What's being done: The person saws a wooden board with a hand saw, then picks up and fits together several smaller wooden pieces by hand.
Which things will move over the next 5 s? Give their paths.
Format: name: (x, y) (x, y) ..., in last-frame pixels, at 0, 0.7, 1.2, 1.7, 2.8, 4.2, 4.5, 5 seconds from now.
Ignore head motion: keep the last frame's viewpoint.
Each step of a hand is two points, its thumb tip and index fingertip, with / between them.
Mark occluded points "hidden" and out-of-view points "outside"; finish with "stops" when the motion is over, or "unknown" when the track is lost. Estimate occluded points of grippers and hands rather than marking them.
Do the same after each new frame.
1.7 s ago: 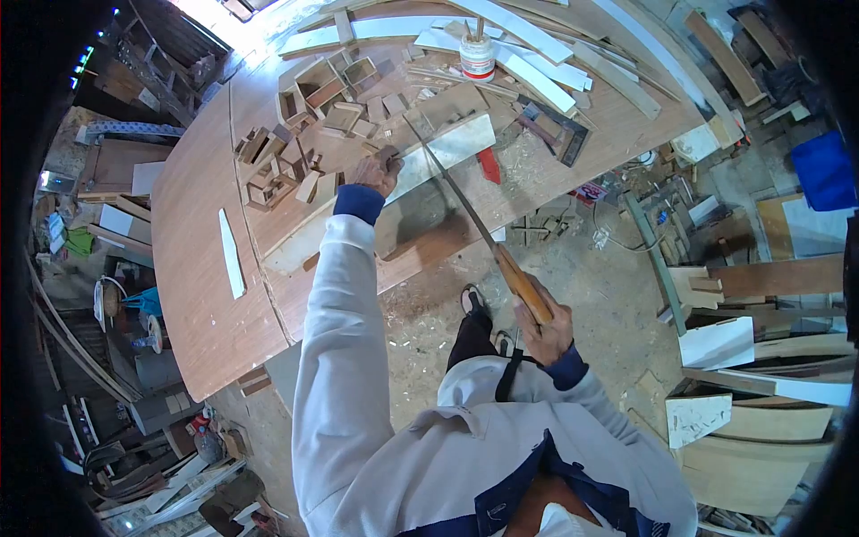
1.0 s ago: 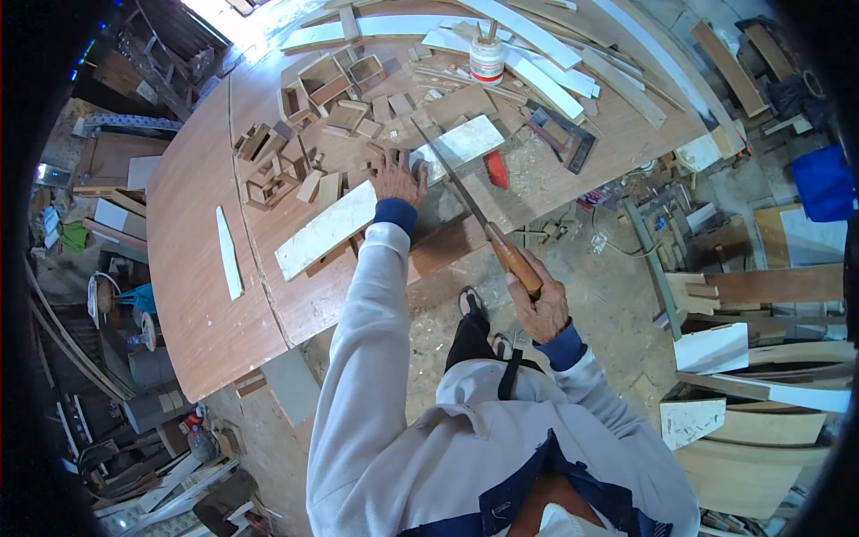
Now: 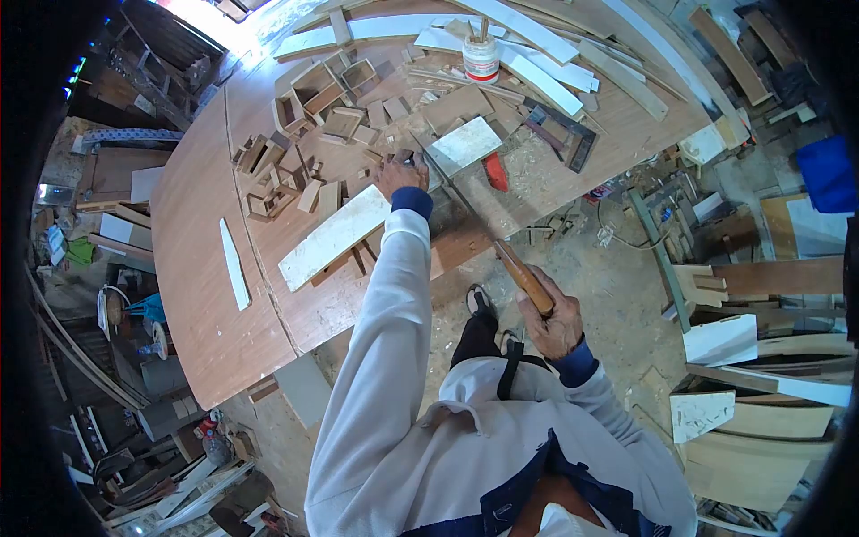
hand saw with wooden handle: (485, 227) (465, 202) (463, 203) (480, 226) (460, 200) (472, 221) (458, 198) (479, 233)
left hand: (418, 157)/(410, 153) (418, 154)/(408, 153) (422, 164)/(412, 155) (418, 168)/(408, 159) (420, 171)/(407, 157) (417, 164)/(408, 154) (426, 177)/(412, 162) (420, 170)/(408, 157)
right hand: (520, 296)/(532, 265) (491, 273)/(503, 235) (497, 269)/(502, 239) (519, 292)/(523, 265) (498, 253)/(506, 222) (511, 278)/(513, 254) (496, 260)/(502, 235) (519, 298)/(523, 272)

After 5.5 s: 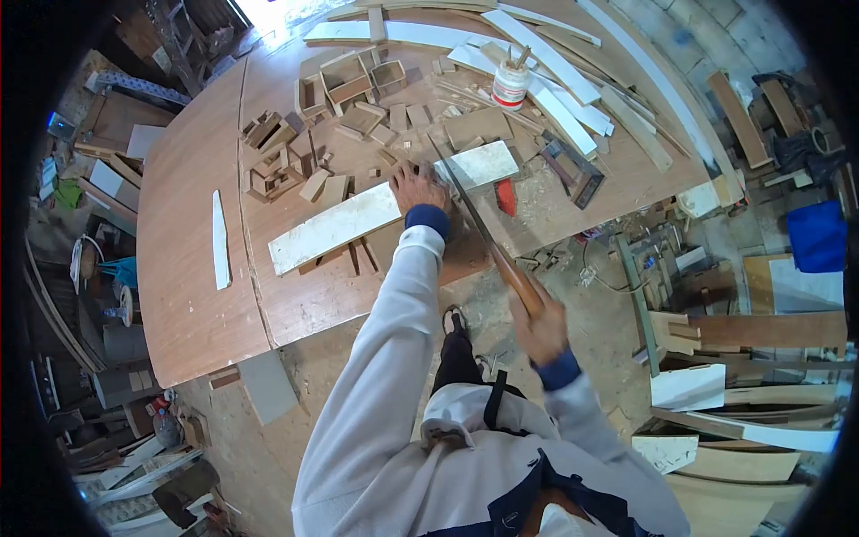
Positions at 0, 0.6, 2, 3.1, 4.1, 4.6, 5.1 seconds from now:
hand saw with wooden handle: (486, 234) (489, 249) (489, 250) (490, 249) (491, 244) (492, 254) (469, 211)
right hand: (518, 301)/(524, 277) (520, 321)/(527, 293) (514, 323)/(527, 292) (516, 321)/(529, 292) (518, 314)/(528, 289) (517, 326)/(528, 296) (492, 281)/(507, 255)

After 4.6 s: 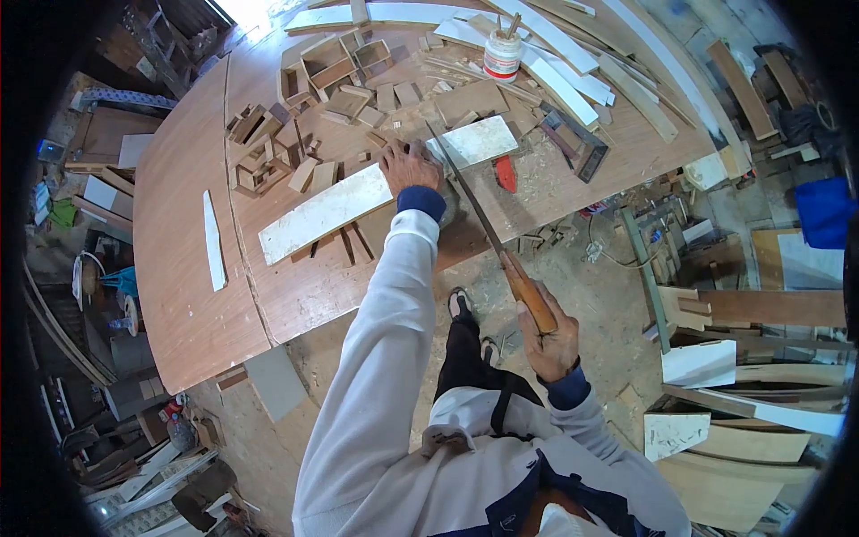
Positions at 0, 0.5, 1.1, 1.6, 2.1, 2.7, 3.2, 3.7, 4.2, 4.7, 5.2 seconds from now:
hand saw with wooden handle: (493, 235) (465, 189) (492, 230) (490, 227) (492, 239) (498, 231) (533, 269) (494, 219) (491, 214) (466, 177) (514, 277)
right hand: (523, 312)/(534, 279) (494, 264)/(508, 234) (524, 306)/(534, 277) (524, 300)/(534, 270) (520, 321)/(534, 289) (533, 303)/(542, 273) (560, 359)/(572, 335) (529, 291)/(537, 264) (523, 284)/(534, 256) (497, 237)/(506, 210) (552, 363)/(560, 339)

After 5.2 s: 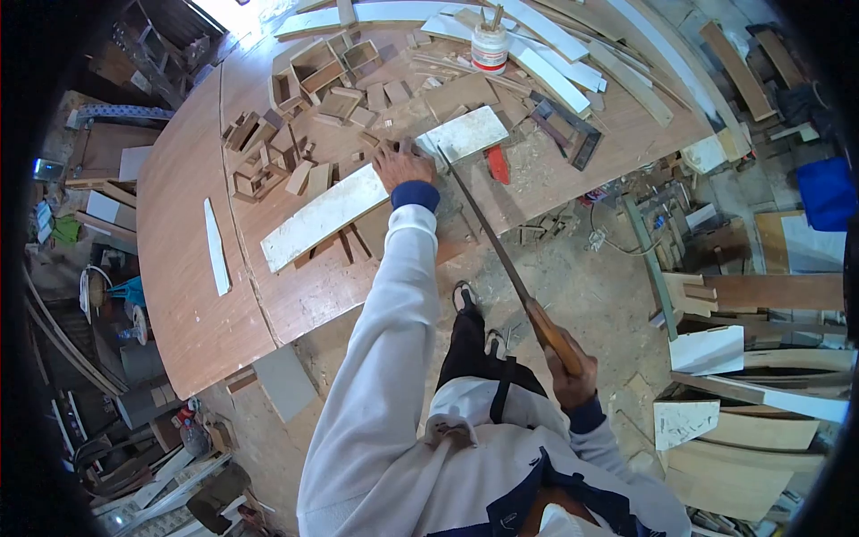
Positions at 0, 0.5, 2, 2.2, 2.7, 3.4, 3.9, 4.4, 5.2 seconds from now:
hand saw with wooden handle: (509, 268) (500, 226) (464, 203) (459, 207) (471, 222) (494, 212) (493, 221) (495, 230) (496, 229)
left hand: (417, 152)/(408, 140) (418, 150)/(406, 139) (409, 111)/(402, 107) (400, 103)/(396, 97) (431, 100)/(381, 96) (408, 140)/(404, 139) (423, 157)/(405, 138) (432, 172)/(409, 142) (426, 157)/(413, 142)
right hand: (550, 353)/(557, 329) (539, 290)/(539, 271) (505, 303)/(516, 261) (504, 314)/(513, 266) (536, 294)/(523, 268) (565, 283)/(548, 272) (537, 286)/(536, 267) (535, 295)/(537, 275) (539, 303)/(547, 271)

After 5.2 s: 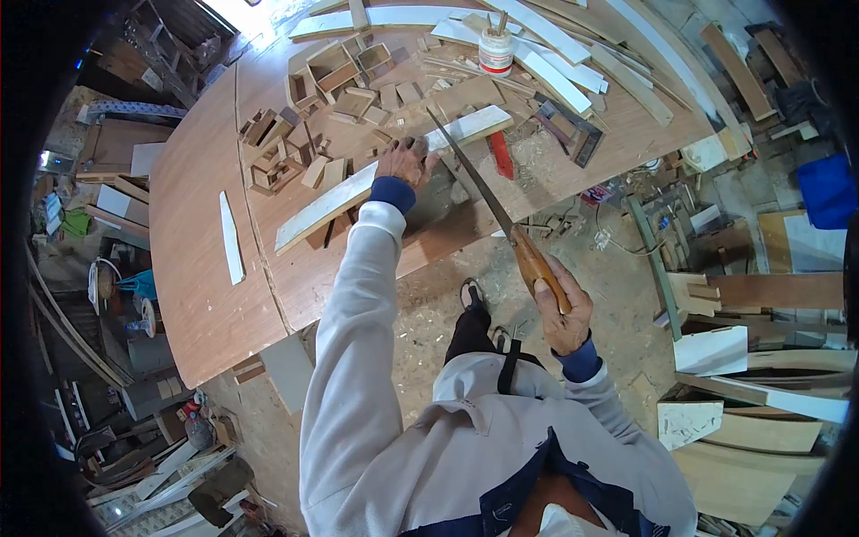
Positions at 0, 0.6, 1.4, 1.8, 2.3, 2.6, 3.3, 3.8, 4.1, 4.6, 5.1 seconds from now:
hand saw with wooden handle: (501, 216) (506, 228) (502, 231) (490, 208) (489, 206) (483, 201) (485, 202) (503, 232) (493, 210) (501, 220) (482, 189)
left hand: (436, 153)/(424, 139) (441, 158)/(420, 140) (444, 165)/(420, 139) stops
right hand: (541, 285)/(548, 255) (547, 304)/(554, 274) (535, 303)/(541, 273) (522, 263)/(526, 237) (524, 267)/(529, 241) (512, 270)/(519, 232) (516, 260)/(522, 229) (532, 295)/(541, 261) (527, 276)/(533, 243) (532, 283)/(538, 249) (515, 247)/(520, 215)

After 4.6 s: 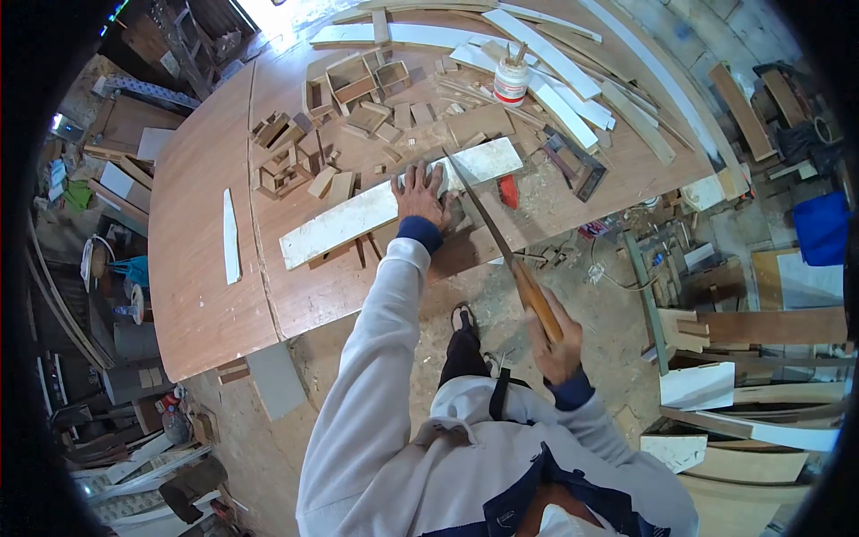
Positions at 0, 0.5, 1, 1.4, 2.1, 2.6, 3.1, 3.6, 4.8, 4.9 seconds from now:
hand saw with wooden handle: (505, 248) (488, 216) (505, 256) (503, 252) (501, 242) (485, 213) (500, 248) (489, 224) (489, 233) (502, 260)
right hand: (529, 312)/(538, 278) (516, 276)/(523, 244) (528, 319)/(539, 287) (530, 319)/(536, 288) (525, 304)/(534, 273) (511, 277)/(519, 249) (525, 315)/(535, 285) (516, 290)/(527, 260) (516, 303)/(523, 276) (527, 326)/(535, 301)

